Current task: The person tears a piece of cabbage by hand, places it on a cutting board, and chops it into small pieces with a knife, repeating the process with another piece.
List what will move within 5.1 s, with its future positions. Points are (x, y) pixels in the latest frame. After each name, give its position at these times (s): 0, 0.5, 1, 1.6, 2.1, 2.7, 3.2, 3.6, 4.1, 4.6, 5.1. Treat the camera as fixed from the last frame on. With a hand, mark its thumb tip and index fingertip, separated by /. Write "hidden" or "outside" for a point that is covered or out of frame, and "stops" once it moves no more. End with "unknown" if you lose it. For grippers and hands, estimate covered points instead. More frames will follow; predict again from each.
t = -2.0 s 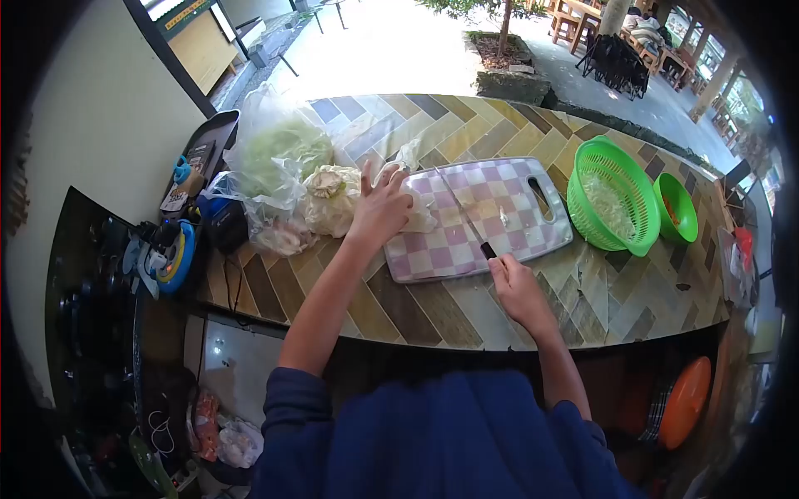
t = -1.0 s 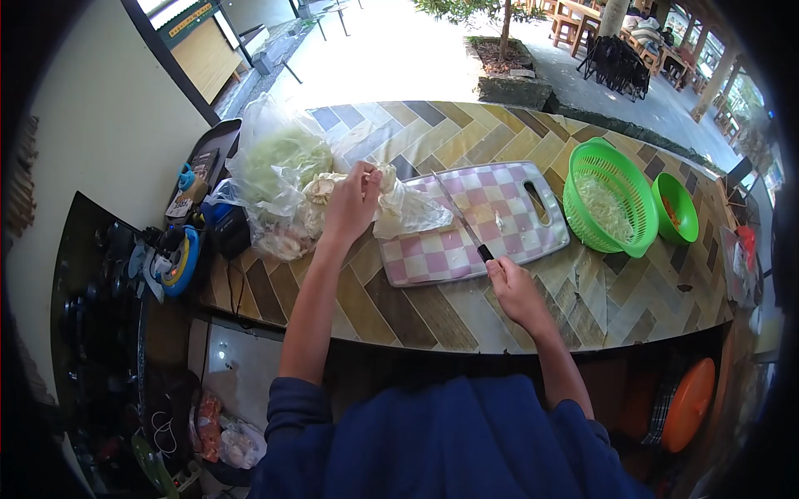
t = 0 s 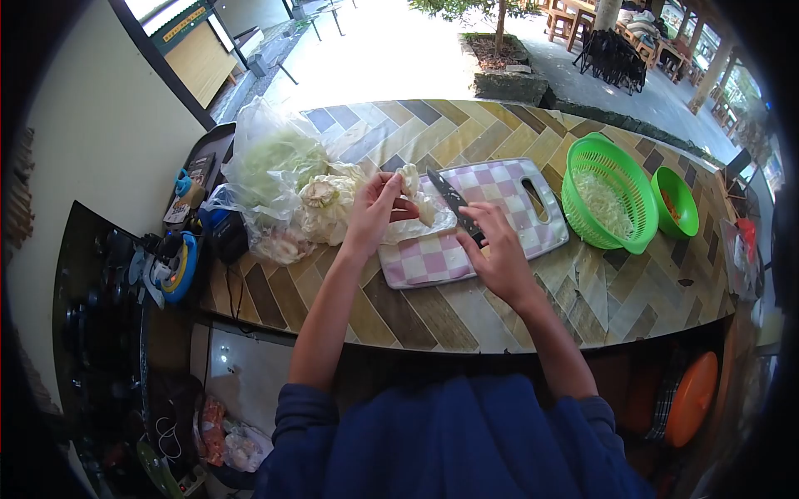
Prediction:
kitchen knife with wooden handle: (466, 221) (468, 205) (468, 205) (468, 205) (468, 205) (468, 205) (468, 205) (468, 205) (474, 217) (517, 219) (546, 235)
small pale cabbage piece: (407, 182) (440, 213) (446, 212) (469, 206) (456, 216) (406, 223) (432, 221) (425, 215) (434, 210) (461, 220) (490, 221)
left hand: (396, 174)/(405, 184) (438, 207)/(437, 197) (433, 212)/(431, 199) (395, 200)/(391, 194) (451, 226)/(442, 220) (398, 222)/(394, 205) (419, 225)/(421, 208) (421, 218)/(422, 207) (434, 213)/(432, 206) (461, 226)/(456, 214) (490, 224)/(487, 216)
right hand: (461, 236)/(467, 209) (437, 226)/(446, 205) (454, 214)/(465, 207) (474, 216)/(483, 201) (463, 226)/(471, 215) (419, 245)/(418, 232) (445, 218)/(437, 217) (473, 212)/(465, 213) (482, 244)/(488, 227) (503, 261)/(507, 240) (519, 258)/(522, 238)

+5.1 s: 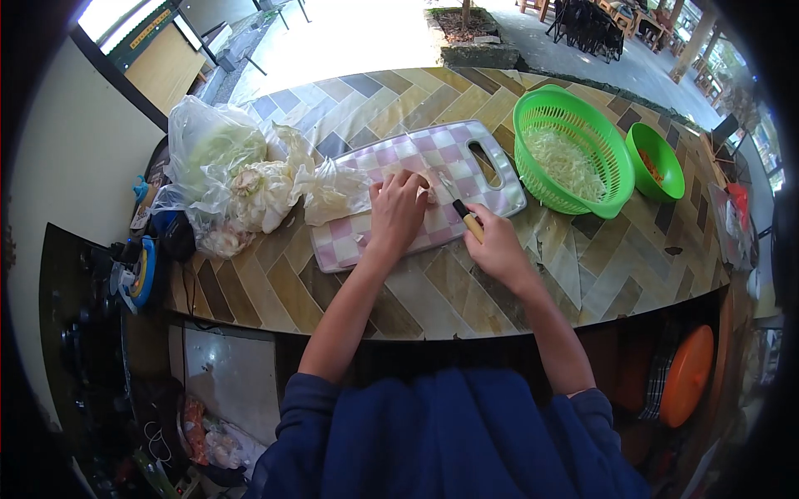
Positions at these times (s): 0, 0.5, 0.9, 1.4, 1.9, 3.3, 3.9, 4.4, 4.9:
kitchen knife with wooden handle: (453, 197) (443, 206) (436, 205) (437, 189) (440, 206) (443, 212) (442, 211) (439, 215) (444, 203)
left hand: (427, 194)/(423, 185) (431, 200)/(425, 195) (426, 202)/(422, 197) (428, 202)/(427, 198) (430, 201)/(425, 195) (427, 217)/(427, 202) (427, 224)/(426, 205) stops
right hand: (463, 230)/(466, 208) (457, 238)/(459, 219) (451, 248)/(462, 226) (454, 224)/(463, 220) (457, 239)/(466, 245) (457, 245)/(471, 250) (457, 236)/(466, 248) (452, 249)/(465, 254) (458, 229)/(467, 239)

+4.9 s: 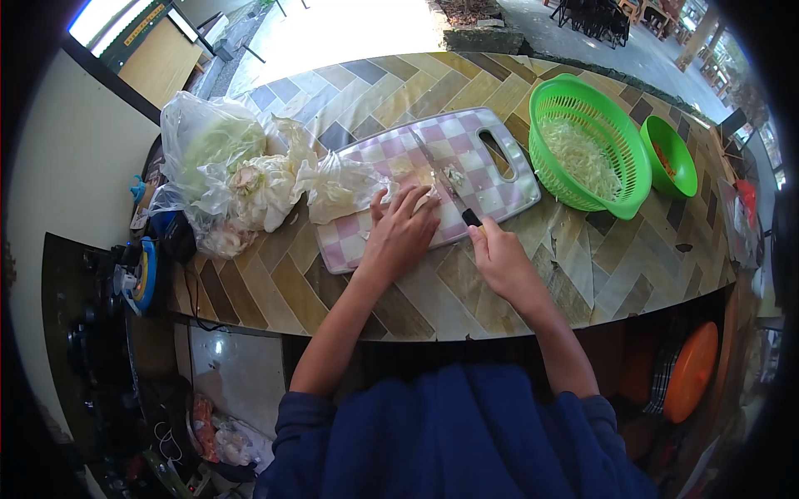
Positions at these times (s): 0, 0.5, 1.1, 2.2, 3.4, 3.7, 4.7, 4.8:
kitchen knife with wooden handle: (458, 202) (453, 220) (455, 221) (464, 208) (436, 208) (436, 208) (443, 216) (445, 216)
pale cabbage leaf piece: hidden hidden hidden (403, 209) (423, 218) (430, 217) (391, 203) (396, 206)
left hand: (435, 221)/(434, 200) (435, 222)/(435, 202) (432, 221)/(433, 204) (397, 174)/(390, 167) (411, 229)/(416, 213) (411, 225)/(416, 208) (391, 209)/(385, 202) (397, 212)/(391, 206)
right hand: (471, 228)/(480, 237) (466, 248)/(480, 252) (473, 249)/(482, 257) (477, 237)/(486, 242) (440, 224)/(437, 220) (451, 216)/(447, 214) (453, 239)/(459, 223) (466, 241)/(473, 224)

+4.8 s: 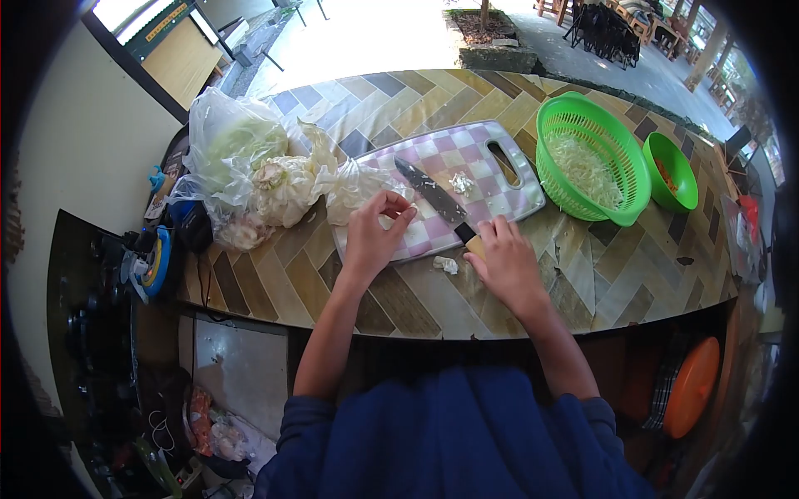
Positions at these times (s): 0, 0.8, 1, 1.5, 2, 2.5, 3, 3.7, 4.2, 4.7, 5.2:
kitchen knife with wooden handle: (456, 218) (469, 222) (465, 227) (458, 216) (465, 230) (463, 216) (480, 212) (491, 212) (481, 219) (468, 228) (461, 230)
pale cabbage leaf piece: (411, 207) (443, 201) (443, 203) (442, 205) (443, 206) (443, 205) (446, 188) (442, 218) (434, 191) (436, 186) (438, 194)
left hand: (411, 213)/(406, 207) (440, 208)/(439, 204) (444, 221)/(444, 210) (445, 225)/(441, 211) (443, 229)/(441, 213) (448, 228)/(443, 211) (452, 188)/(449, 180) (440, 225)/(438, 223) (436, 192)/(430, 188) (439, 189)/(434, 185) (438, 202)/(437, 196)
right hand: (474, 244)/(481, 228) (488, 246)/(487, 246) (482, 252)/(483, 251) (469, 239)/(477, 242) (482, 252)/(486, 262) (477, 245)/(485, 249) (498, 239)/(499, 241) (509, 240)/(504, 241) (498, 244)/(495, 245) (481, 256)/(487, 259) (467, 262)/(480, 257)

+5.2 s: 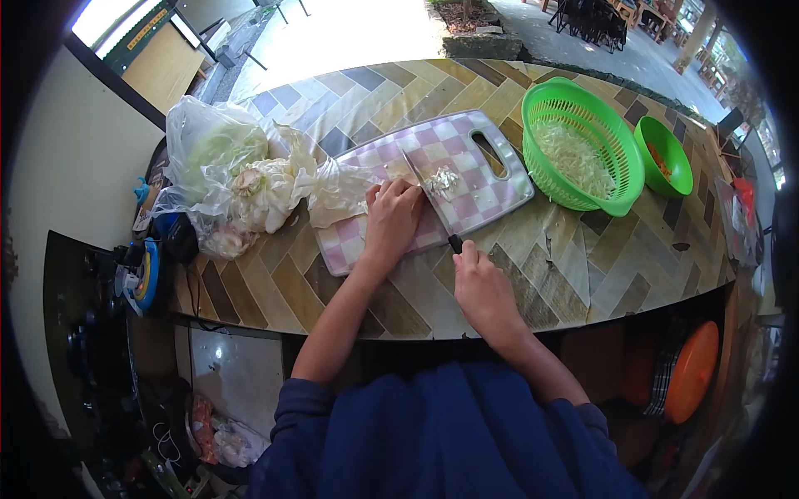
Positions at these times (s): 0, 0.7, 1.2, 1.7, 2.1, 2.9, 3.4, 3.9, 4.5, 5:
kitchen knife with wooden handle: (446, 227) (453, 216) (444, 222) (449, 211) (442, 224) (444, 219) (437, 225) (443, 206) (438, 224) (443, 217)
left hand: (422, 198)/(420, 192) (431, 213)/(423, 191) (428, 210)/(423, 193) (413, 203)/(420, 196) (412, 208)/(418, 199) (413, 223)/(422, 204) (414, 209)/(416, 199) (414, 199)/(404, 187) (412, 201)/(398, 190) (412, 201)/(399, 191)
right hand: (454, 260)/(468, 254) (469, 242)/(475, 249) (453, 248)/(463, 248) (466, 234)/(474, 239) (455, 253)/(467, 253) (461, 243)/(468, 251) (447, 255)/(461, 256) (456, 229)/(463, 233) (454, 253)/(465, 252) (461, 240)/(467, 247)

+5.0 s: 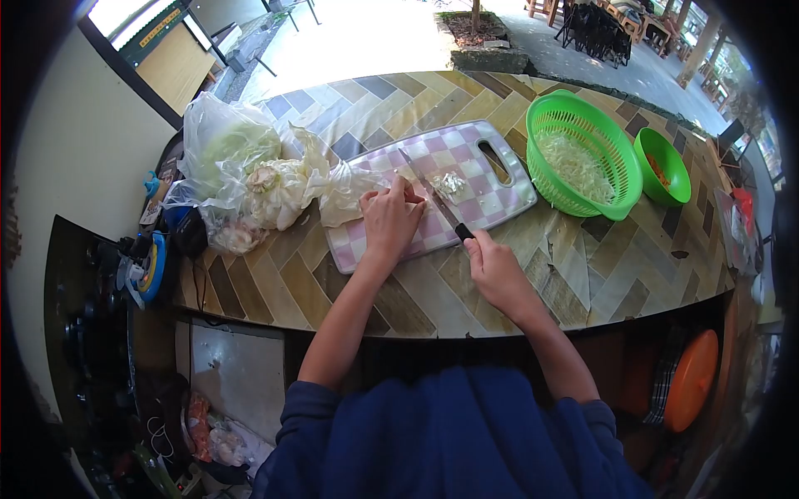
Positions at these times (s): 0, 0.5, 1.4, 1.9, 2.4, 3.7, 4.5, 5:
kitchen knife with wooden handle: (451, 218) (444, 229) (448, 234) (441, 232) (467, 207) (450, 224) (435, 208) (435, 208)
thin white cabbage leaf piece: hidden hidden hidden hidden hidden (391, 194) (423, 221) (424, 220)
left hand: (420, 204)/(409, 194) (418, 206)/(407, 196) (418, 208)/(406, 199) (418, 209)/(408, 202) (439, 189)/(432, 178) (390, 203)/(387, 192) (414, 229)/(417, 221) (410, 221)/(413, 217)
right hand: (468, 241)/(473, 248) (457, 254)/(467, 259) (466, 257)/(473, 264) (454, 259)/(465, 259) (484, 228)/(484, 236) (464, 257)/(475, 242) (430, 224)/(431, 227) (436, 221)/(435, 224)

